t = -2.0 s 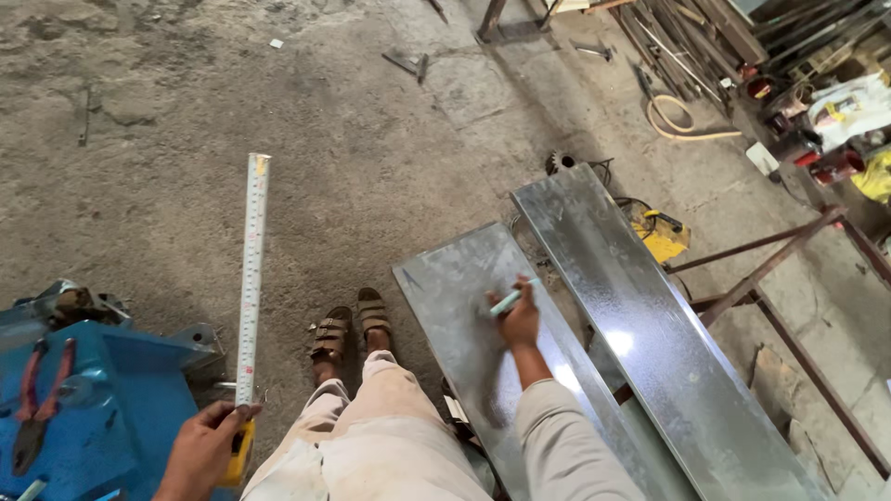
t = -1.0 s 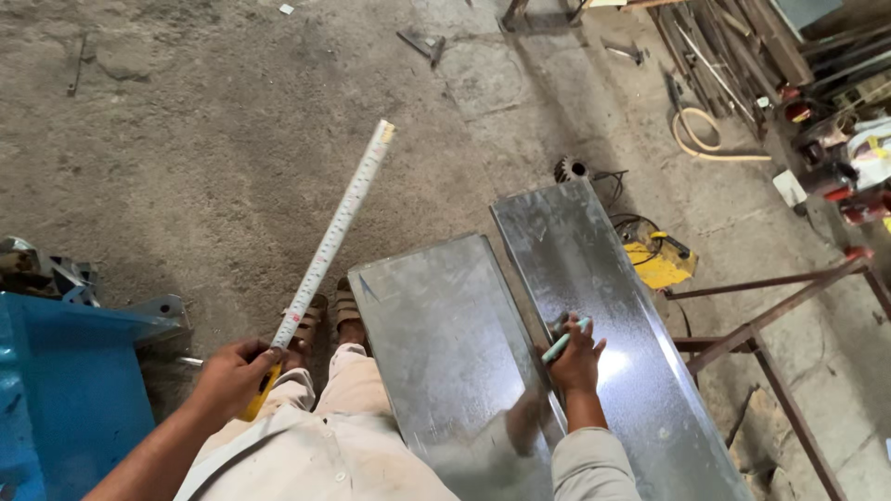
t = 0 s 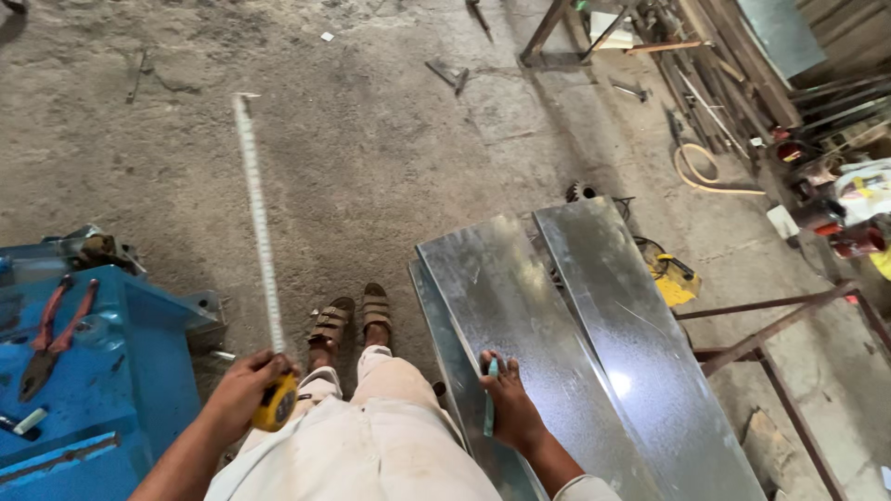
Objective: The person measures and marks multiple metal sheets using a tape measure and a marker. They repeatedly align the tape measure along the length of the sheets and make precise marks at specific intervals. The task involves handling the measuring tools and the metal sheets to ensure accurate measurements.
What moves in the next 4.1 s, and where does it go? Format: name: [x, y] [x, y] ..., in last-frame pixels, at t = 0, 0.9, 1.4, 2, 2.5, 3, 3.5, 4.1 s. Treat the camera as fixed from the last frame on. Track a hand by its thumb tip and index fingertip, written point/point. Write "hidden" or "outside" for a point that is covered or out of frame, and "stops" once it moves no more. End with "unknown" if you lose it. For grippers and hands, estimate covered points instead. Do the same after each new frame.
yellow tape measure: [276, 401] [251, 419] [245, 426] [317, 271] [288, 262] [292, 264] [284, 270] [290, 272]
light green marker: [490, 397] [465, 380] [484, 329] [467, 340] [481, 331] [439, 290] [441, 285] [425, 257]
galvanized metal sheet: [536, 369] [542, 377] [526, 370] [491, 348] stops
left hand: [279, 359]/[291, 368] [254, 378]/[267, 389] [254, 385]/[264, 398] [334, 274]/[330, 271] [334, 256]/[328, 251] [339, 257]/[336, 253] [332, 266]/[331, 259] [336, 258]/[335, 257]
right hand: [483, 406]/[480, 383] [454, 385]/[460, 366] [468, 325]/[483, 313] [452, 335]/[464, 325] [469, 316]/[474, 309] [423, 272]/[418, 271] [427, 268]/[419, 269] [405, 254]/[405, 249]

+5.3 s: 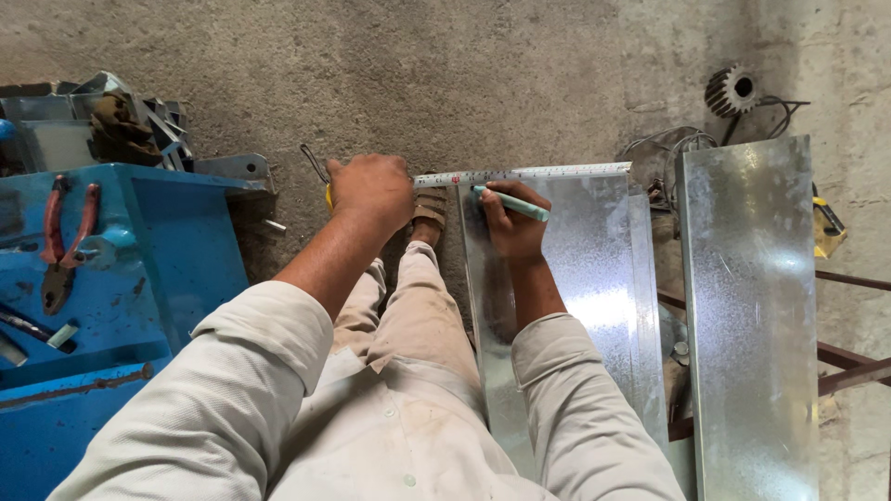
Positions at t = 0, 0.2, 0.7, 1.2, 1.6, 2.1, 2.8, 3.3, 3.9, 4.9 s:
yellow tape measure: [333, 193] [333, 194] [357, 259] [242, 358] [211, 376] [226, 382] [232, 387] [293, 335] [318, 319] [297, 319]
light green marker: [512, 203] [514, 202] [547, 273] [498, 283] [523, 331] [522, 330] [538, 338] [709, 288] [676, 300] [683, 318]
galvanized metal sheet: [564, 313] [564, 313] [564, 313] [574, 343] [605, 384] [603, 388] [582, 358] stops
galvanized metal sheet: [752, 313] [752, 313] [752, 313] [752, 313] [752, 313] [752, 313] [752, 313] [733, 354] [726, 344] [721, 351]
left hand: [396, 189]/[396, 184] [396, 189]/[395, 184] [384, 219]/[375, 220] [275, 310]/[274, 319] [244, 324]/[245, 337] [260, 338]/[260, 347] [262, 345]/[262, 353] [324, 297]/[314, 311] [350, 283]/[343, 293] [333, 278]/[322, 286]
right hand: [487, 192]/[487, 189] [493, 198]/[499, 210] [533, 248]/[531, 241] [479, 284]/[498, 268] [513, 326]/[527, 319] [509, 323]/[523, 318] [520, 328]/[535, 328] [704, 291]/[715, 279] [685, 294]/[690, 290] [658, 312]/[693, 300]

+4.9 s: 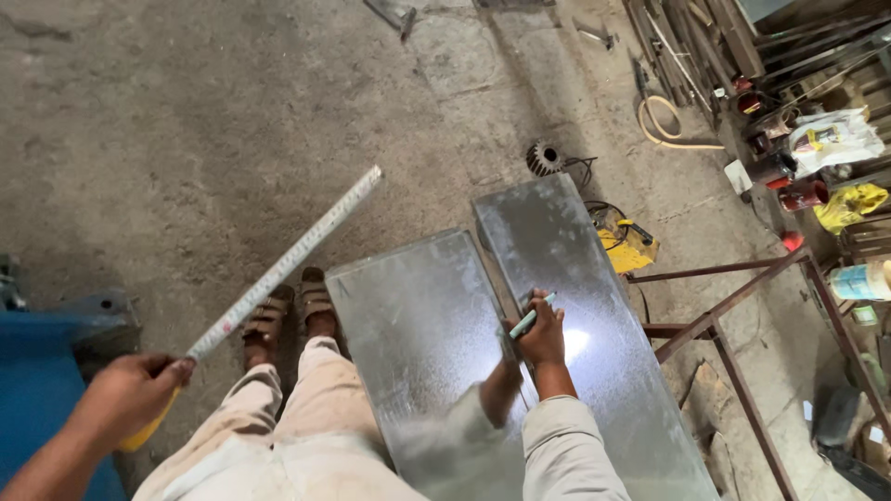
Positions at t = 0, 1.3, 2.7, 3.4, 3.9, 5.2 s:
yellow tape measure: [150, 417] [119, 434] [165, 279] stops
light green marker: [530, 317] [395, 378] [404, 355] [374, 325] [363, 265] [355, 256]
galvanized metal sheet: [585, 341] [458, 365] [419, 358] stops
left hand: [188, 364]/[180, 377] [153, 378]/[154, 384] [230, 262]/[231, 253] [231, 270]/[228, 253] [243, 263]/[232, 257] [237, 264]/[232, 260]
right hand: [512, 319]/[532, 301] [393, 391]/[386, 371] [389, 341]/[388, 332] [353, 306]/[346, 299] [338, 261]/[338, 252] [329, 253]/[328, 249]

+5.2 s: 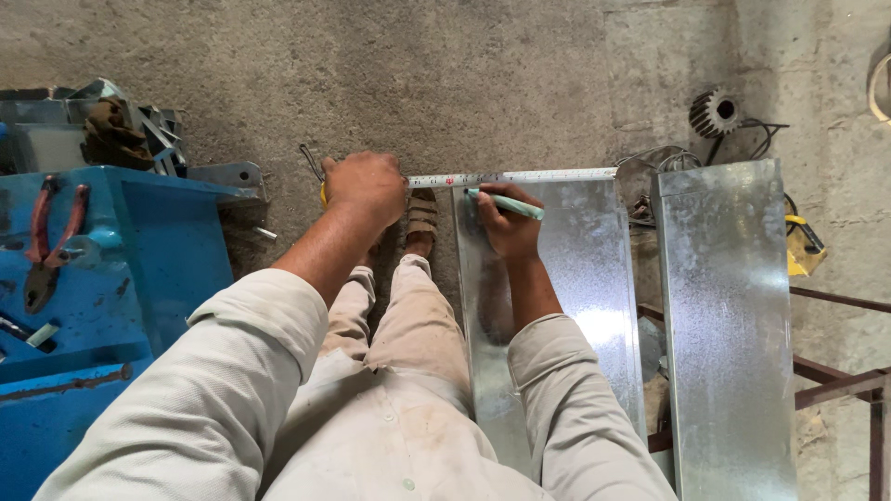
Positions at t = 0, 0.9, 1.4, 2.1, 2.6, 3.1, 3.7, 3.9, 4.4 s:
yellow tape measure: [327, 191] [343, 194] [287, 287] [213, 338] [224, 342] [290, 322] [286, 319] [241, 324] [221, 325]
light green marker: [507, 205] [557, 235] [479, 263] [507, 303] [648, 322] [689, 347] [677, 357] [725, 354] [684, 365]
galvanized metal sheet: [554, 320] [554, 320] [582, 350] [658, 464] outside stops
galvanized metal sheet: [728, 327] [728, 327] [728, 327] [728, 327] [728, 327] [702, 352] [700, 345] [703, 345] [689, 346]
left hand: [394, 187]/[387, 181] [406, 184]/[391, 180] [328, 239]/[312, 245] [253, 282]/[243, 295] [255, 296]/[245, 309] [330, 280]/[319, 285] [331, 278]/[314, 283] [292, 278]/[274, 279] [271, 277]/[257, 280]
right hand: [481, 195]/[481, 190] [536, 214]/[532, 207] [468, 266]/[477, 251] [493, 303]/[506, 290] [626, 306]/[651, 309] [676, 350]/[692, 338] [661, 358]/[680, 348] [708, 334]/[738, 339] [657, 341]/[710, 344]

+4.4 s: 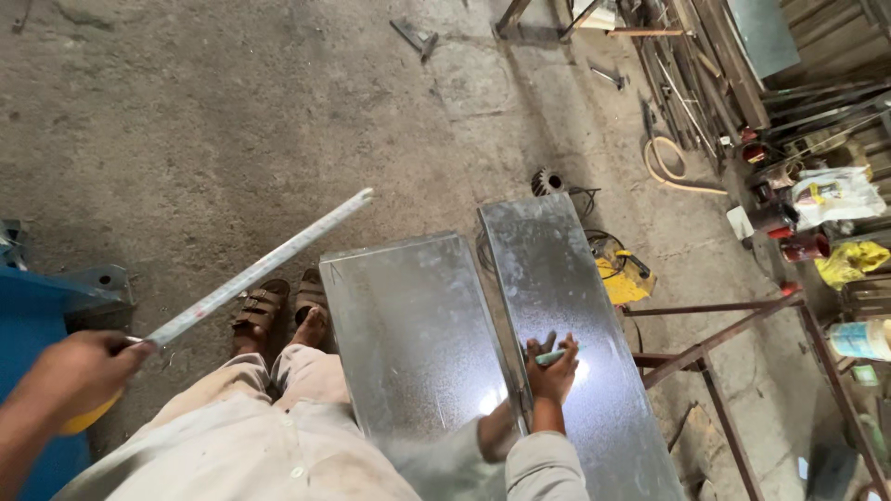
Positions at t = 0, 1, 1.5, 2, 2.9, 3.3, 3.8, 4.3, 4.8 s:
yellow tape measure: [92, 408] [106, 406] [107, 409] [205, 260] stops
light green marker: [553, 356] [396, 388] [329, 411] [343, 400] [365, 276] [330, 227] stops
galvanized metal sheet: [574, 348] [475, 362] [461, 372] [455, 355] stops
left hand: [147, 350]/[134, 358] [145, 347]/[140, 356] [146, 350]/[141, 357] [258, 256]/[249, 247] [273, 241]/[262, 234] [277, 243]/[264, 238] [276, 241]/[265, 236] stops
right hand: [527, 341]/[567, 333] [405, 386]/[408, 357] [358, 388]/[369, 373] [342, 396]/[355, 381] [385, 273]/[378, 266] [349, 243]/[349, 237] [348, 241]/[349, 236] [351, 243]/[351, 240] [361, 253]/[357, 246]

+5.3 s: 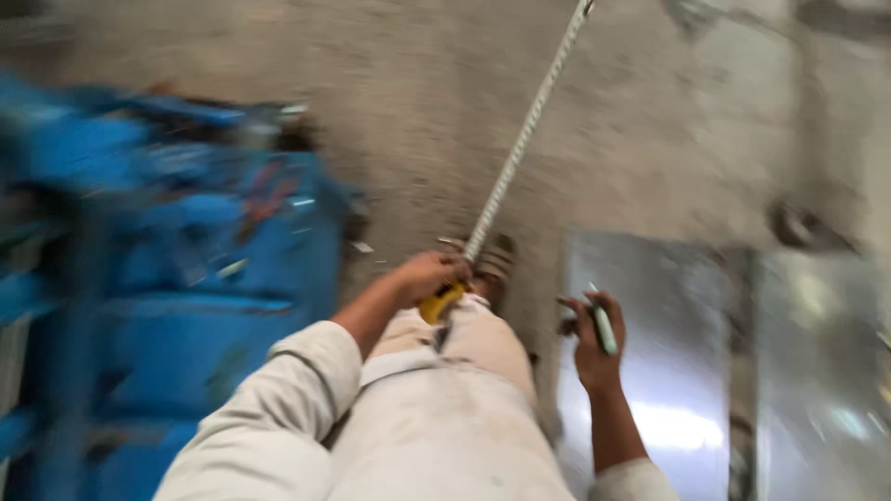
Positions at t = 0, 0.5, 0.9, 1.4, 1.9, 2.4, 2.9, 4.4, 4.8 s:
yellow tape measure: [440, 301] [273, 390] [215, 428] [226, 419] [237, 413] [248, 395] [251, 384] [251, 387] [257, 381]
light green marker: [603, 324] [357, 358] [142, 339] [52, 315] [52, 315] [52, 315] [52, 315] [47, 320] [62, 321]
light green marker cap: [232, 269] [232, 269] [232, 269] [231, 250] [230, 234] [272, 267] [307, 280] [282, 290] [288, 292]
left hand: [467, 271]/[469, 279] [267, 341]/[280, 354] [209, 383]/[224, 393] [224, 378]/[236, 388] [234, 377]/[245, 384] [241, 361]/[245, 358] [247, 347]/[258, 355] [257, 342]/[268, 355] [261, 335]/[269, 348]
right hand: [581, 307]/[587, 295] [410, 330]/[436, 338] [276, 319]/[314, 298] [250, 251]/[247, 242] [250, 242]/[242, 225] [278, 273]/[273, 262] [317, 288]/[315, 277] [302, 291]/[292, 288] [304, 293]/[298, 291]

